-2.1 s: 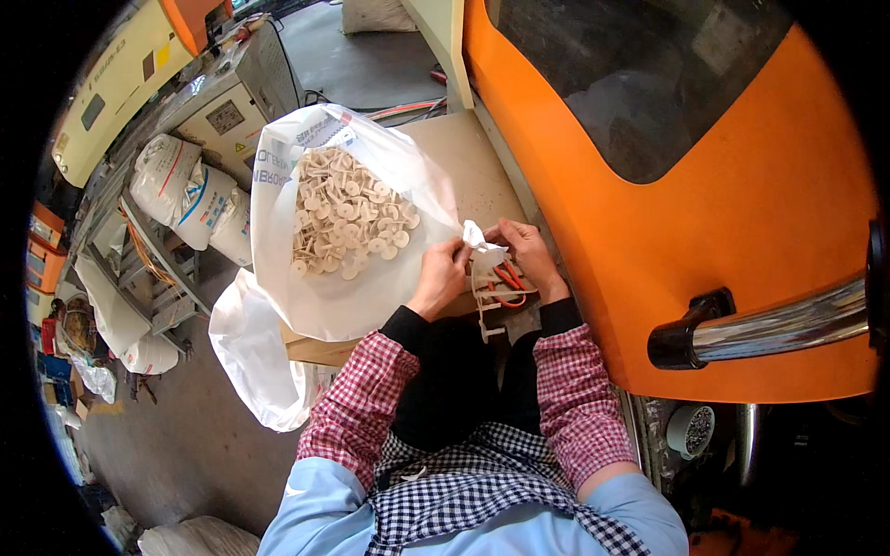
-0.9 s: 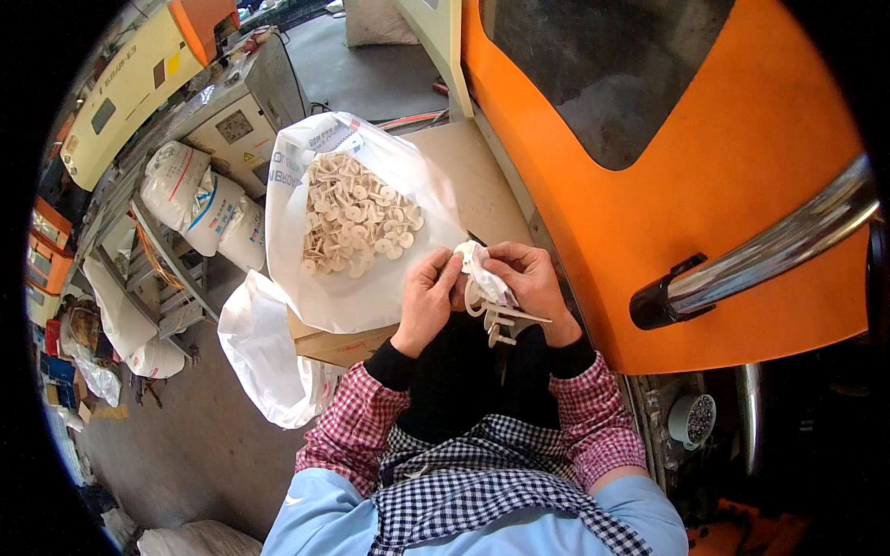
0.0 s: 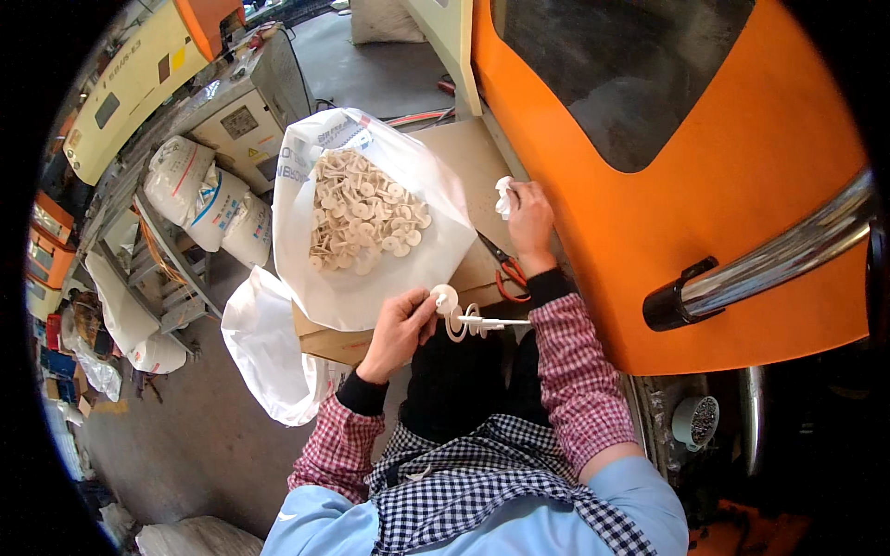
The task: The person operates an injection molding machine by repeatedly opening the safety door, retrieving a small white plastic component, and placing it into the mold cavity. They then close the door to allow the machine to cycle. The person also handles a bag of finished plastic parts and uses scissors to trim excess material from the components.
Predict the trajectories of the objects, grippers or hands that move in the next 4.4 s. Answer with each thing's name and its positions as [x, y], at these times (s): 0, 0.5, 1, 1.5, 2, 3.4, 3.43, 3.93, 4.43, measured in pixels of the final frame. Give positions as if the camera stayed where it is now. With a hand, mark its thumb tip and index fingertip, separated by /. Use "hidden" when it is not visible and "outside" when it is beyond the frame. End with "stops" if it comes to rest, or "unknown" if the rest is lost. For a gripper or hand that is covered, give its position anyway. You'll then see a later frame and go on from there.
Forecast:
white plastic sprue with round parts: [467, 318] [463, 343] [449, 351] [438, 352] [467, 382] hidden hidden hidden hidden
small white cloth: [503, 197] [501, 224] stops
red-handled scissors: [506, 270] [507, 272] [514, 279] [506, 247] stops
left hand: [436, 298]/[439, 316] [426, 322]/[437, 332] [412, 324]/[428, 333] [422, 347]/[429, 355] [455, 379]/[457, 375] [613, 413]/[610, 408] [628, 421]/[624, 417] [697, 397]/[697, 412] [696, 400]/[702, 401]
right hand: [508, 195]/[509, 192] [512, 262]/[515, 254] [513, 278]/[523, 265] [485, 291]/[481, 264] [481, 385]/[468, 345] [694, 426]/[699, 420] [695, 427]/[700, 421] [702, 431]/[706, 425] [752, 385]/[751, 384]

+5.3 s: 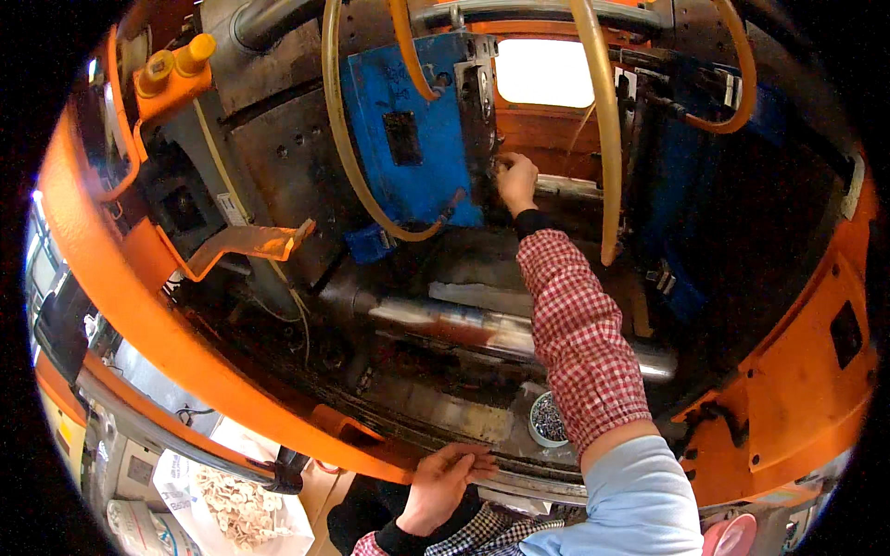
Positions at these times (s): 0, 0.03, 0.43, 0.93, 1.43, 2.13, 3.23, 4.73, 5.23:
handful of small metal inserts: [470, 464] [470, 463] [469, 461] [472, 448] [453, 404] [457, 441] [455, 417] [472, 447] [455, 462]
left hand: [470, 455]/[483, 450] [469, 454]/[482, 450] [468, 452]/[481, 447] [460, 428]/[473, 437] [438, 382]/[462, 392] [447, 422]/[463, 429] [442, 402]/[463, 416] [472, 448]/[478, 445] [443, 447]/[458, 447]
right hand: [501, 163]/[504, 154] [503, 163]/[507, 152] [500, 161]/[502, 146] [504, 170]/[512, 153] [462, 397]/[457, 384] [495, 140]/[500, 142] [462, 412]/[458, 401] [494, 119]/[496, 109] [453, 204]/[453, 201]

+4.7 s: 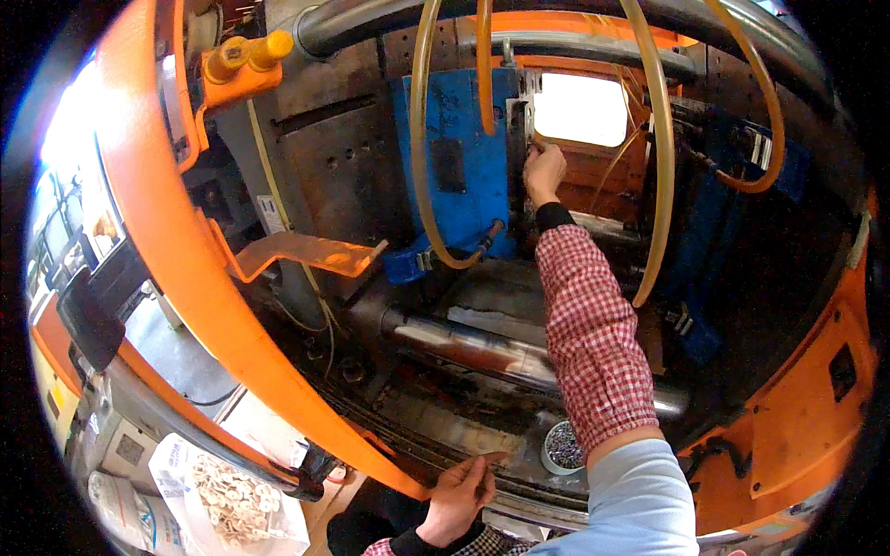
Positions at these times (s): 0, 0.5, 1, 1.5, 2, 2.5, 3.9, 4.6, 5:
orange sliding safety door: [181, 285] [181, 285] [181, 285] [210, 274] [188, 286] [183, 292] [240, 414] stops
handful of small metal inserts: [485, 468] [470, 481] [460, 475] hidden hidden hidden hidden hidden hidden
left hand: [486, 470]/[491, 467] [461, 466]/[474, 467] [437, 455]/[471, 460] [280, 467]/[245, 435] [280, 470]/[245, 444] [280, 471]/[245, 447] outside/[712, 555] outside outside
right hand: [531, 153]/[533, 143] [492, 234]/[492, 231] [477, 448]/[475, 439] [544, 145]/[546, 143] [536, 122]/[545, 108] [532, 127]/[542, 106] outside [375, 553]/[358, 552] [305, 525]/[290, 520]

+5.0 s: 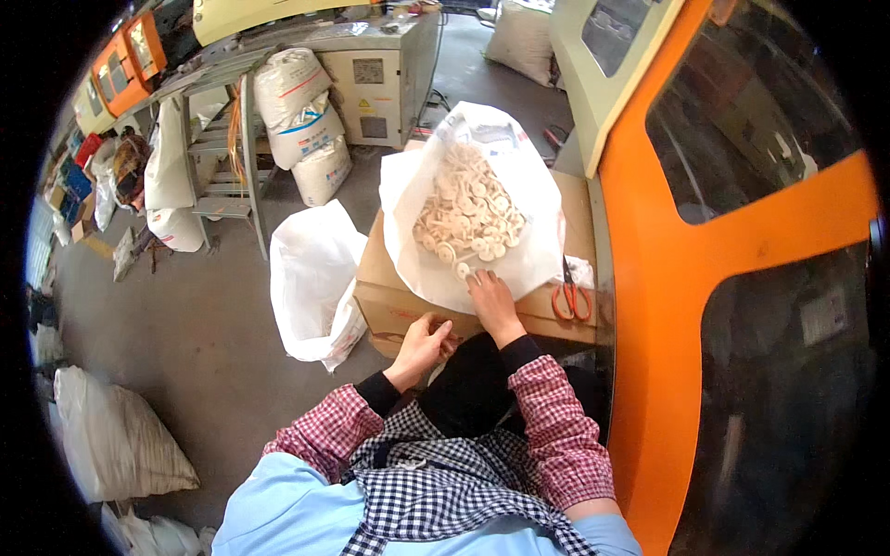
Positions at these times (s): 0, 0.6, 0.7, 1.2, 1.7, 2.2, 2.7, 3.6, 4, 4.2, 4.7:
white plastic sprue with round parts: [460, 265] [464, 272] [472, 301] [460, 280] [454, 294] [446, 255] [479, 276] [475, 296] [475, 296] [442, 287] [436, 277]
left hand: [454, 322]/[457, 324] [449, 276]/[461, 292] [451, 282]/[465, 295] [465, 299]/[465, 301] [454, 297]/[462, 297] [455, 279]/[455, 278] [462, 294]/[462, 290] [451, 311]/[459, 299] [448, 301]/[449, 310] [436, 293]/[455, 309] [435, 290]/[445, 298]
right hand: [477, 295]/[472, 277] [481, 288]/[477, 277] [482, 299]/[478, 287] [516, 303]/[507, 298] [490, 317]/[485, 299] [500, 244]/[503, 250] [485, 307]/[479, 307] [489, 277]/[476, 266] [497, 287]/[489, 265] [476, 302]/[469, 285] [482, 296]/[474, 299]

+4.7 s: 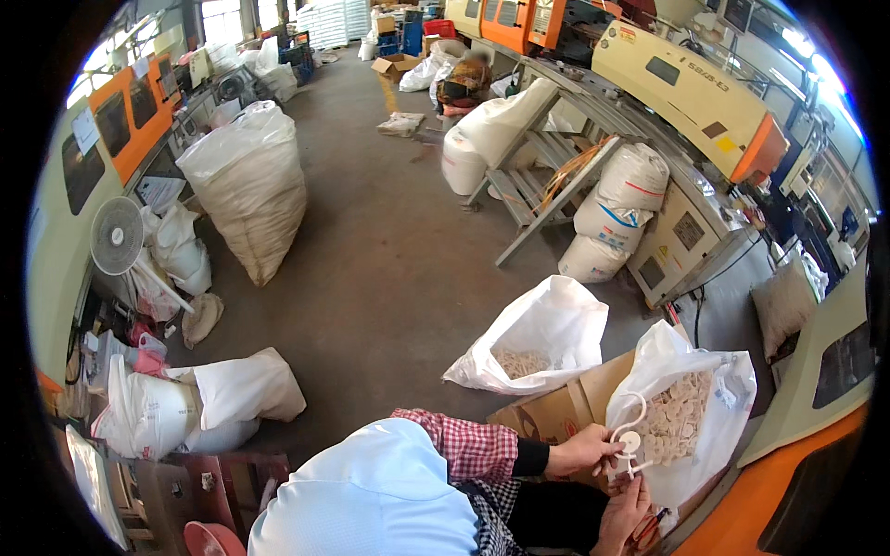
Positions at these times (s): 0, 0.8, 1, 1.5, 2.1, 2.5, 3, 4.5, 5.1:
white plastic sprue with round parts: [629, 436] [628, 471] [629, 474] [636, 480] [613, 491] [529, 387] hidden hidden hidden
left hand: [625, 444]/[622, 455] [624, 470]/[612, 483] [626, 476]/[612, 489] [627, 472]/[624, 469] [593, 478]/[608, 472] [521, 394]/[516, 392] [572, 419]/[576, 409] unknown
right hand: [637, 476]/[630, 473] [623, 493]/[635, 485] [616, 495]/[628, 489] [623, 490]/[620, 493] [648, 470]/[635, 475] [639, 483]/[629, 479] [607, 535]/[597, 531] outside unknown

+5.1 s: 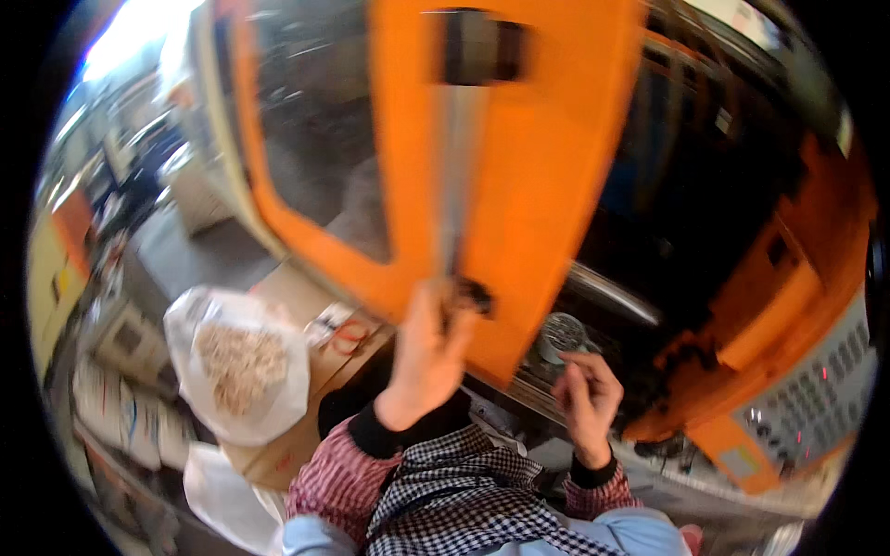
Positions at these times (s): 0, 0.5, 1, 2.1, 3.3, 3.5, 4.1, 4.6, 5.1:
orange sliding safety door: [431, 181] [360, 123] [362, 93] stops
handful of small metal inserts: hidden hidden hidden [548, 335] [448, 391] [441, 394] [425, 404] [422, 408] hidden
white plastic sprue with round parts: hidden hidden hidden hidden [590, 122] [590, 122] [561, 110] [582, 112] [388, 398]
left hand: [468, 312]/[462, 296] [368, 251]/[362, 241] [413, 309]/[384, 278] [548, 320]/[559, 323] [452, 374]/[460, 382] [445, 378]/[452, 390] [425, 387]/[433, 395] [422, 388]/[435, 397] [391, 430]/[398, 434]
right hand: [573, 366]/[562, 361] [577, 292]/[578, 286] [561, 342]/[561, 328] [575, 322]/[572, 315] [582, 174]/[581, 172] [596, 143]/[595, 142] [586, 115]/[579, 115] [615, 122]/[612, 123] [433, 387]/[433, 381]

